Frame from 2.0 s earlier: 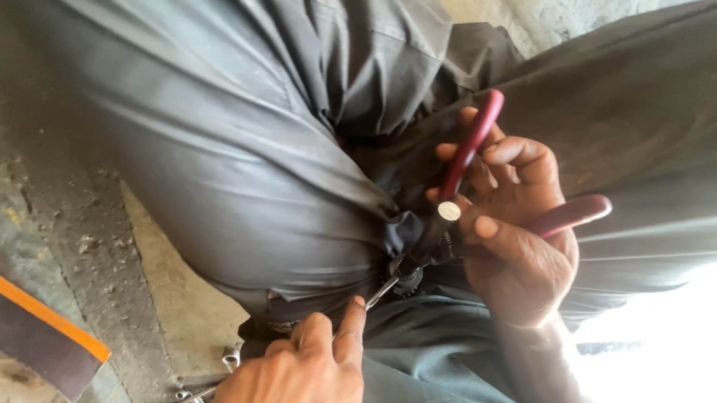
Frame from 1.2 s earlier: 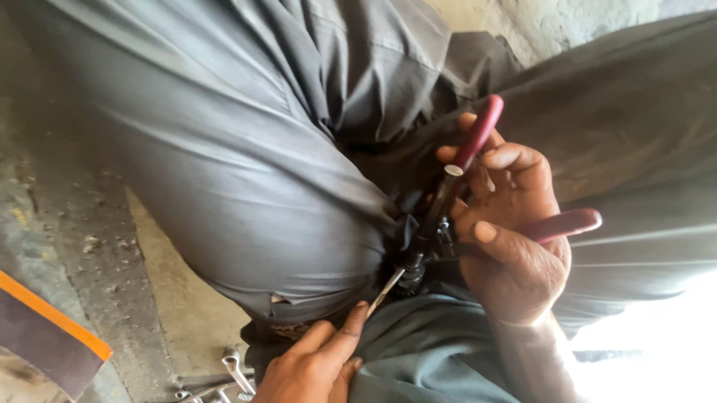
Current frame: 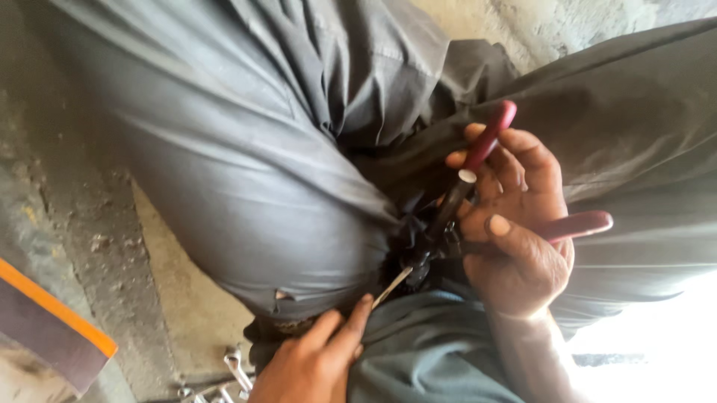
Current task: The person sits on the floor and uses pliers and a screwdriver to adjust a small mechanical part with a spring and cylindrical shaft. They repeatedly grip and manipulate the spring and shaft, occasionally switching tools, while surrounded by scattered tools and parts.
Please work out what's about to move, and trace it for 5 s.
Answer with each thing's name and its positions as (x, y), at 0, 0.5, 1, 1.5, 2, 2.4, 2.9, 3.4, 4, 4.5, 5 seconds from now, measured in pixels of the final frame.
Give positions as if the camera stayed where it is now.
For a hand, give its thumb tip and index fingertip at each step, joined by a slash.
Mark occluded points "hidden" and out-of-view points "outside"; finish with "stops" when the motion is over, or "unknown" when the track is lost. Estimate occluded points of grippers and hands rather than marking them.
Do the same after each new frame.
red-handled circlip pliers: (474, 160) (465, 163) (458, 163) (462, 166) (466, 171) (448, 195) (445, 204) (439, 206) (445, 216) (560, 188) (565, 170)
green-handled flat screwdriver: (375, 303) (374, 306) (386, 310) (385, 316) (388, 310) (385, 313) (386, 296) (308, 310) (382, 187) (408, 245) (398, 247)
dark metal shaft with gear: (436, 228) (429, 229) (429, 228) (430, 230) (436, 228) (413, 247) (370, 235) (370, 235) (365, 175) (418, 224) (408, 221)
left hand: (344, 355)/(365, 305) (350, 361)/(363, 304) (342, 357)/(371, 308) (338, 364)/(366, 320) (353, 346)/(368, 309) (343, 364)/(372, 307) (383, 336)/(381, 282) (320, 340)/(309, 308) (403, 209)/(362, 202) (444, 235)/(420, 219) (447, 230)/(412, 217)
right hand: (496, 223)/(504, 135) (491, 228)/(505, 127) (482, 226)/(500, 123) (482, 225)/(504, 123) (473, 224)/(507, 122) (471, 225)/(508, 125) (454, 229)/(497, 137) (463, 247)/(491, 135) (479, 276)/(497, 146) (662, 300)/(714, 185) (619, 202)/(691, 177)

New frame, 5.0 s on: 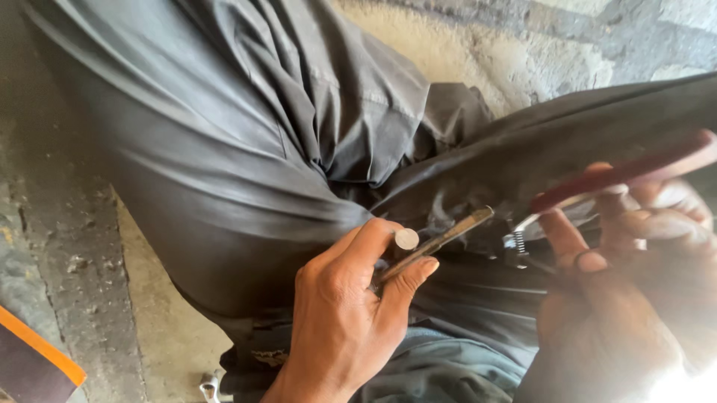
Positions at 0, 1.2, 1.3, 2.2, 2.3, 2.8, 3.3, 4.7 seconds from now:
red-handled circlip pliers: (540, 205) (452, 212) (452, 214) (448, 216) (445, 219) (439, 216) (461, 222) (469, 224)
green-handled flat screwdriver: (390, 272) (402, 285) (406, 288) (417, 303) (415, 303) (422, 317) (421, 286) (426, 283)
dark metal shaft with gear: (399, 249) (420, 262) (426, 263) (432, 285) (431, 285) (423, 298) (422, 271) (431, 269)
left hand: (435, 257)/(403, 243) (446, 276)/(432, 252) (450, 280)/(432, 252) (445, 292)/(441, 264) (448, 297)/(441, 267) (450, 303)/(437, 259) (436, 282)/(429, 232) (448, 274)/(431, 242)
right hand: (587, 235)/(645, 216) (504, 247)/(533, 177) (494, 239)/(530, 179) (512, 255)/(512, 215) (522, 263)/(514, 232) (493, 248)/(489, 198) (503, 256)/(536, 195) (501, 263)/(531, 217)

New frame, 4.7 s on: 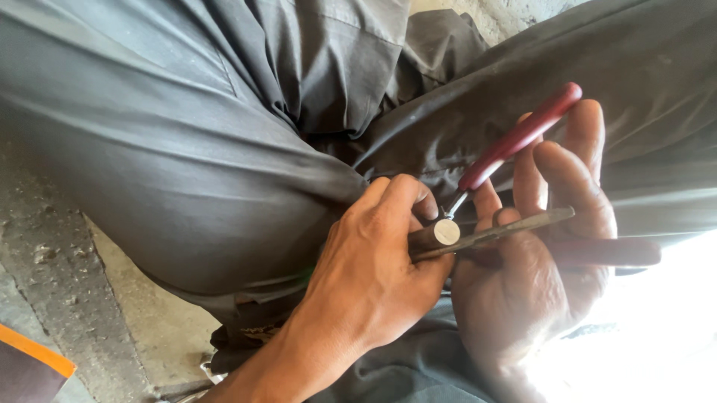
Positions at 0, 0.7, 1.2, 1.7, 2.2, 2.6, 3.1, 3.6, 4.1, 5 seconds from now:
red-handled circlip pliers: (469, 182) (457, 181) (459, 179) (445, 179) (438, 169) (443, 166) (422, 178) (422, 172) (421, 169) (407, 176)
green-handled flat screwdriver: (423, 255) (431, 234) (434, 233) (386, 236) (400, 247) (405, 248) (417, 252) (421, 252) (401, 243) (365, 304)
dark metal shaft with gear: (427, 238) (437, 212) (440, 210) (379, 217) (400, 223) (405, 226) (419, 231) (426, 232) (407, 218) (383, 242)
left hand: (448, 244)/(427, 208) (453, 214)/(436, 221) (440, 225)/(435, 218) (401, 228)/(375, 216) (421, 235)/(392, 222) (422, 240)/(391, 226) (426, 248)/(406, 225) (436, 247)/(412, 227) (418, 247)/(385, 222) (345, 370)/(352, 309)
right hand: (509, 226)/(544, 168) (511, 254)/(553, 140) (521, 217)/(549, 101) (508, 205)/(542, 102) (524, 138)/(532, 44) (548, 139)/(570, 69) (489, 222)/(524, 175) (529, 214)/(495, 168) (461, 199)/(480, 129) (443, 208)/(469, 143)

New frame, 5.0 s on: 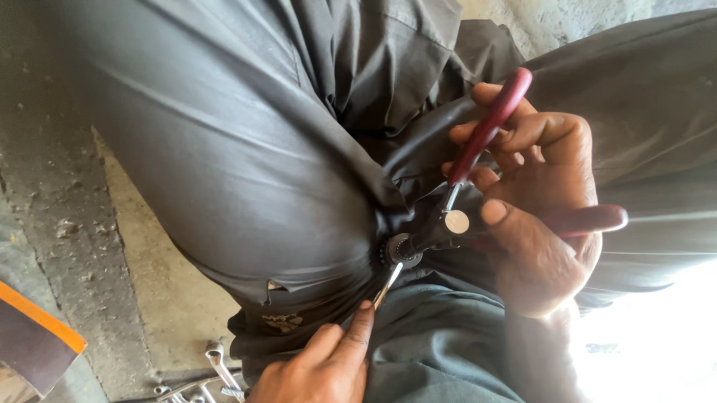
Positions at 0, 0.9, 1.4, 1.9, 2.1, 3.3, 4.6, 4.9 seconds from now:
red-handled circlip pliers: (456, 177) (457, 160) (470, 134) (474, 141) (472, 136) (468, 166) (474, 158) (501, 154)
green-handled flat screwdriver: (379, 298) (381, 289) (386, 276) (380, 298) (376, 295) (384, 278) (397, 281) (400, 264)
dark metal shaft with gear: (426, 237) (430, 216) (430, 199) (434, 202) (434, 200) (418, 205) (413, 186) (413, 186)
left hand: (355, 360)/(367, 302) (361, 346)/(369, 291) (362, 333)/(370, 285) (377, 315)/(393, 282) (373, 313)/(384, 294) (363, 317)/(377, 278) (395, 303)/(397, 259) (394, 275)/(399, 235)
right hand: (495, 210)/(517, 151) (486, 187)/(506, 147) (489, 189)/(506, 143) (498, 185)/(517, 144) (499, 184)/(515, 145) (498, 185)/(511, 156) (530, 188)/(550, 137) (580, 193)/(608, 132)

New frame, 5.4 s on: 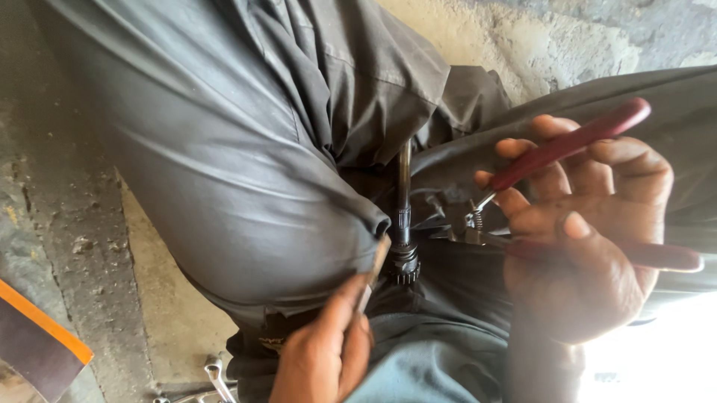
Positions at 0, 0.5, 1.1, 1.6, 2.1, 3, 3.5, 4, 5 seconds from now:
red-handled circlip pliers: (499, 184) (514, 198) (519, 240) (509, 238) (517, 217) (482, 196) (483, 195) (478, 195) (456, 184)
green-handled flat screwdriver: (365, 293) (400, 174) (383, 235) (383, 236) (390, 249) (394, 251) stops
dark metal shaft with gear: (403, 215) (406, 178) (415, 227) (415, 227) (420, 252) (427, 258) stops
left hand: (362, 325)/(363, 277) (426, 194)/(401, 194) (426, 244)/(416, 228) (427, 242)/(413, 229) (450, 266)/(416, 243) (454, 273)/(419, 251) stops
right hand: (570, 222)/(600, 172) (603, 250)/(627, 186) (634, 279)/(628, 223) (626, 277)/(614, 221) (634, 235)/(615, 169) (557, 193)/(548, 134) (554, 193)/(549, 132) (548, 185)/(541, 127) (519, 149)/(527, 99)

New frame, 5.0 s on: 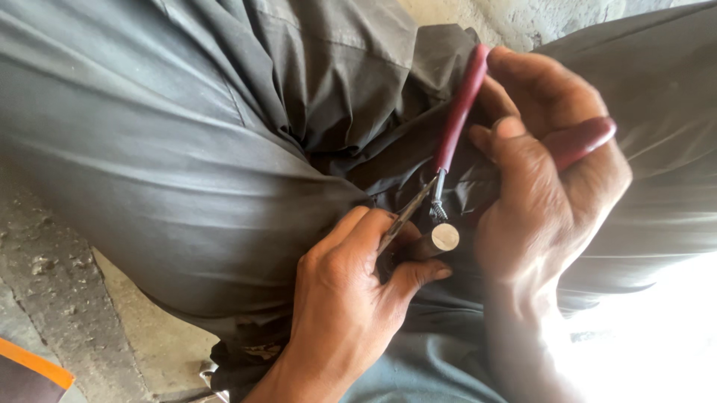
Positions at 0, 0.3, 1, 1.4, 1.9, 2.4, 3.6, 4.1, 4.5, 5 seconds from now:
red-handled circlip pliers: (443, 165) (438, 168) (429, 199) (438, 177) (460, 195) (451, 196) (445, 206) (449, 225) (439, 186) (428, 172)
green-handled flat screwdriver: (383, 243) (384, 241) (399, 248) (398, 246) (392, 248) (392, 250) (392, 234) (378, 237) (373, 251) (375, 253)
dark metal shaft with gear: (423, 247) (421, 247) (434, 259) (431, 260) (426, 257) (428, 260) (417, 246) (397, 237) (398, 244) (403, 245)
left hand: (445, 266)/(406, 246) (441, 262)/(406, 242) (449, 275)/(415, 250) (451, 278)/(419, 249) (445, 271)/(413, 248) (446, 275)/(413, 249) (430, 263)/(402, 235) (400, 256)/(385, 241) (403, 260)/(390, 246) (404, 261)/(389, 237)
right hand: (514, 115)/(520, 52) (516, 134)/(514, 99) (547, 277)/(532, 176) (550, 186)/(512, 191) (574, 214)/(542, 234) (559, 240)/(525, 236) (518, 227)/(530, 142) (533, 271)/(560, 143) (534, 124)/(528, 46) (544, 122)/(538, 78)

